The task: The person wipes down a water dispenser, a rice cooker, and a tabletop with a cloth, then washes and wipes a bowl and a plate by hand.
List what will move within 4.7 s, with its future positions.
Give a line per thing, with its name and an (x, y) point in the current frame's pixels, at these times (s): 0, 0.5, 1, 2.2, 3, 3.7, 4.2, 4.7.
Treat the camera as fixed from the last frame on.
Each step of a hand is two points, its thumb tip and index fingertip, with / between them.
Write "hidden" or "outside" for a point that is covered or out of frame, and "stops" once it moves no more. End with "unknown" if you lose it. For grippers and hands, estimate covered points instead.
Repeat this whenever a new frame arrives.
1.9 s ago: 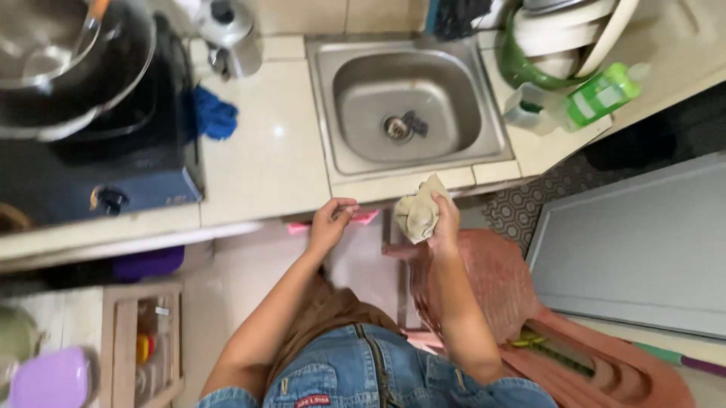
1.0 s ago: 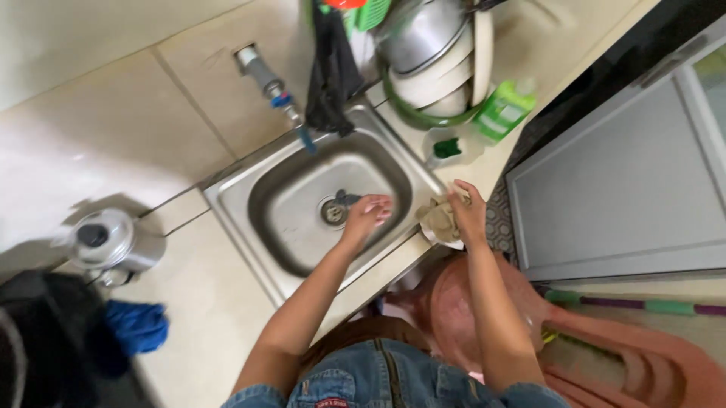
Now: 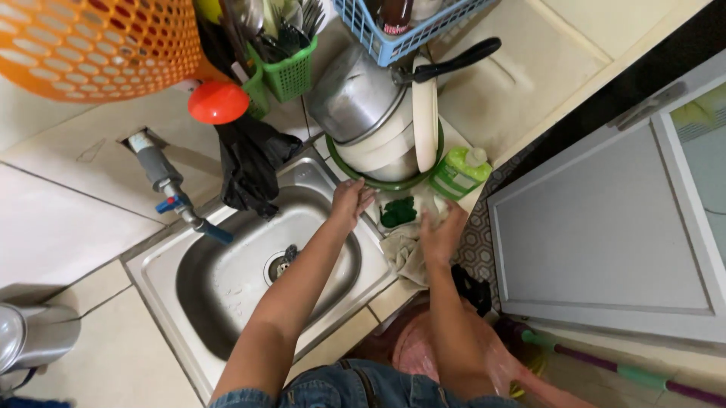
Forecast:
green basin of dishes: (386, 145) (398, 155) (408, 151) (420, 154) (417, 157) (420, 151) (417, 154) (396, 187)
steel saucepan with black handle: (357, 96) (357, 96) (384, 95) (403, 202) (414, 211) (397, 186) (401, 188) (387, 217)
cream plate: hidden hidden hidden (411, 134) (407, 138) (413, 129) (409, 132) (384, 173)
left hand: (362, 178)/(359, 179) (367, 175)/(360, 183) (383, 170)/(378, 170) (349, 138)/(373, 133) (360, 174)/(368, 186) (326, 156)/(341, 160) (333, 168)/(361, 183) (302, 219)/(339, 222)
right hand: (423, 212)/(446, 200) (461, 213)/(460, 207) (482, 194)/(488, 191) (474, 170)/(470, 168) (487, 164)/(472, 162) (469, 141)/(455, 149) (450, 151)/(451, 151) (441, 181)/(428, 181)

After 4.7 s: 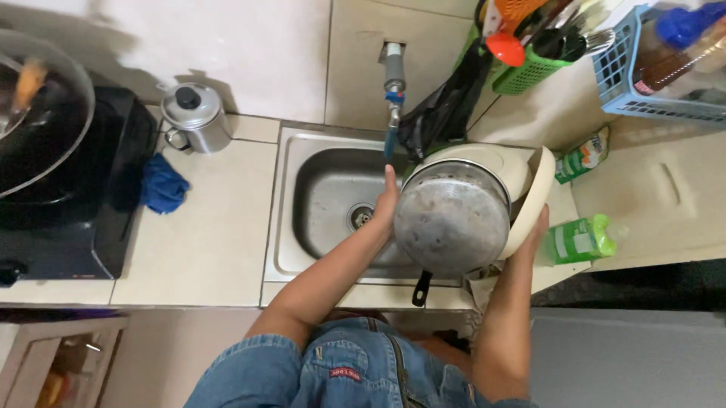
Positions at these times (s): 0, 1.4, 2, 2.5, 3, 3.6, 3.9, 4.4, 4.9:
green basin of dishes: (476, 193) (110, 387) outside outside (61, 360) (49, 335) (44, 333) (52, 327) (56, 317)
steel saucepan with black handle: (451, 219) outside outside outside (79, 399) (83, 355) (81, 357) (82, 368) (80, 371)
cream plate: (482, 162) (80, 364) outside (35, 402) (51, 356) (41, 333) (37, 333) (45, 328) (50, 318)
left hand: (387, 168)/(414, 192) outside outside outside outside/(60, 396) (22, 402)/(63, 372) (1, 403)/(45, 378) outside/(49, 380) outside/(46, 384)
right hand: (536, 194)/(521, 190) (200, 336)/(200, 334) (87, 407)/(97, 392) (74, 368)/(84, 359) (69, 327)/(75, 327) (77, 290)/(83, 283) (107, 289)/(114, 283) (108, 321)/(113, 323) (105, 320)/(109, 323)

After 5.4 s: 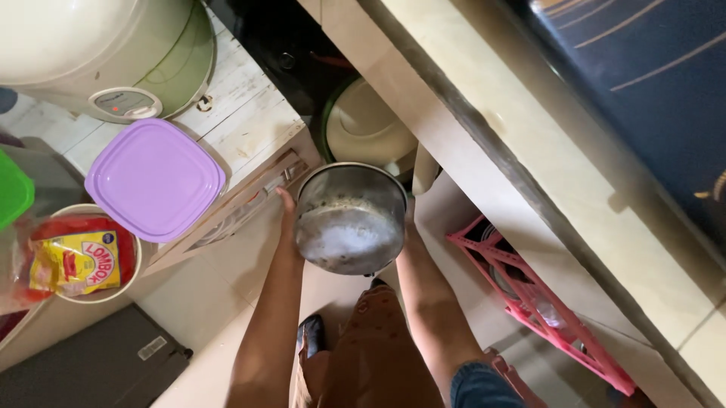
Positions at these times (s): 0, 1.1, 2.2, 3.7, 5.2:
green basin of dishes: (369, 127) (446, 258) (428, 317) stops
steel saucepan with black handle: (351, 219) (346, 301) (364, 395) outside outside
cream plate: (365, 122) (423, 231) (409, 279) stops
pink plastic dish rack: (535, 304) (535, 304) (572, 340) outside outside
left hand: (276, 185)/(316, 188) (287, 244)/(335, 241) (288, 350)/(343, 336) outside outside
right hand: (389, 184)/(384, 184) (471, 275)/(458, 269) (683, 375)/(662, 363) outside outside

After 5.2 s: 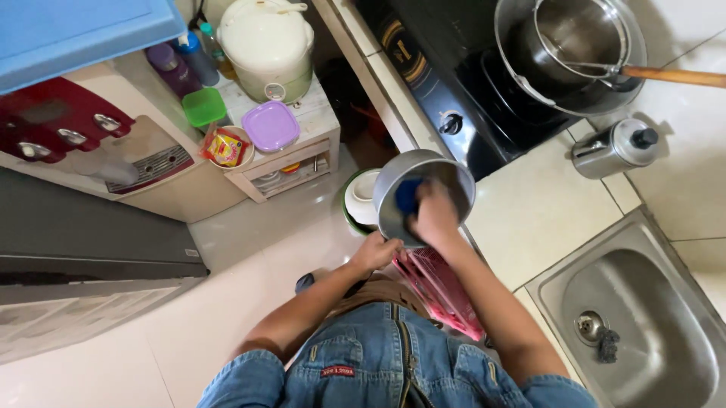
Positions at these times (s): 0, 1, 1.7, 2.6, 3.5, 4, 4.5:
steel saucepan with black handle: (423, 197) (392, 186) (468, 230) (695, 14) (643, 6) (649, 11) (629, 56)
blue cloth: (408, 195) (434, 199) (386, 245) (525, 246) (606, 194) (714, 181) (705, 181)
metal spatula with wooden handle: (635, 73) (635, 73) (635, 73) (635, 73) (635, 73) outside outside
left hand: (399, 244)/(401, 255) (361, 223)/(344, 183) (394, 235)/(402, 213) (585, 33)/(555, 60) (553, 25)/(544, 50) (545, 29)/(544, 54) (553, 43)/(540, 64)
right hand: (414, 218)/(421, 196) (439, 219)/(446, 201) (410, 226)/(406, 212) (554, 244)/(551, 234) (637, 152)/(676, 135) outside outside

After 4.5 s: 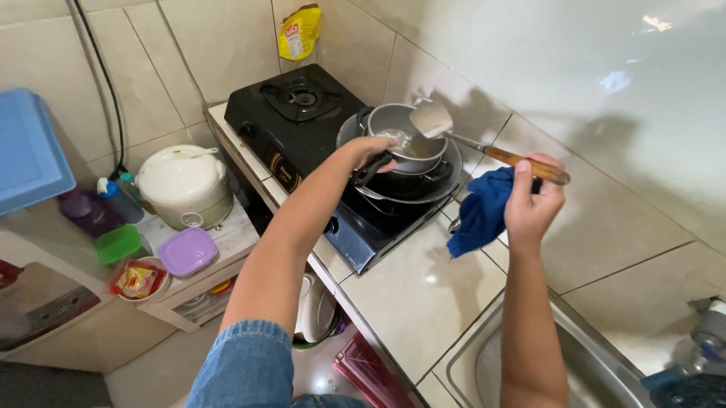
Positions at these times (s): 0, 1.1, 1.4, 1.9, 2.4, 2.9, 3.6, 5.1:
blue cloth: (482, 211) (470, 242) (433, 290) (356, 329) (365, 320) (381, 321) (378, 317) outside
metal spatula with wooden handle: (493, 152) (451, 168) stops
cream plate: (306, 300) (306, 300) (306, 300) (306, 300) (306, 300) (321, 296) (322, 325) outside
left hand: (397, 143)/(396, 157) (318, 145)/(309, 137) (385, 289)/(384, 267) (353, 330)/(354, 323) (326, 319)/(322, 311) (341, 317)/(329, 310) (311, 338)/(306, 339) outside
right hand: (524, 163)/(528, 158) (507, 199)/(490, 212) (455, 248)/(448, 263) (350, 341)/(355, 305) (367, 333)/(373, 317) (383, 327)/(386, 317) (379, 315)/(379, 304) outside

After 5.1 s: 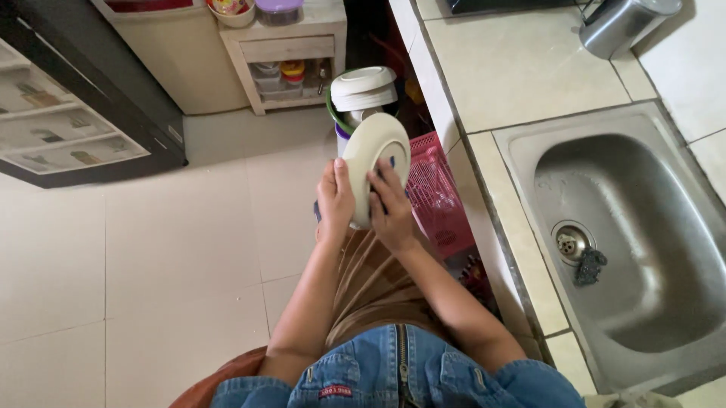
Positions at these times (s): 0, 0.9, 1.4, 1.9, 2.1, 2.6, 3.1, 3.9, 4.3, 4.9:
blue cloth: (389, 165) (404, 175) (414, 168) (405, 143) (407, 117) (368, 56) (377, 117) (382, 213) (376, 214) (398, 211)
cream plate: (375, 164) (403, 144) (408, 142) (408, 149) (388, 143) (371, 54) (361, 50) (355, 178) (351, 182) (377, 176)
salmon plastic chair: hidden hidden hidden hidden hidden hidden (377, 275) (462, 340) (456, 351) (447, 318)
left hand: (336, 164)/(346, 175) (379, 145)/(375, 160) (385, 143)/(381, 157) (380, 143)/(379, 157) (366, 138)/(366, 155) (331, 51)/(339, 70) (352, 57)/(338, 54) (371, 202)/(394, 198) (362, 204)/(383, 200) (386, 200)/(406, 195)
right hand: (375, 192)/(375, 172) (410, 162)/(414, 151) (421, 155)/(424, 145) (400, 136)/(402, 121) (402, 109)/(406, 97) (336, 46)/(339, 24) (398, 113)/(408, 108) (440, 284)/(447, 293) (422, 312)/(423, 323) (408, 276)/(406, 288)

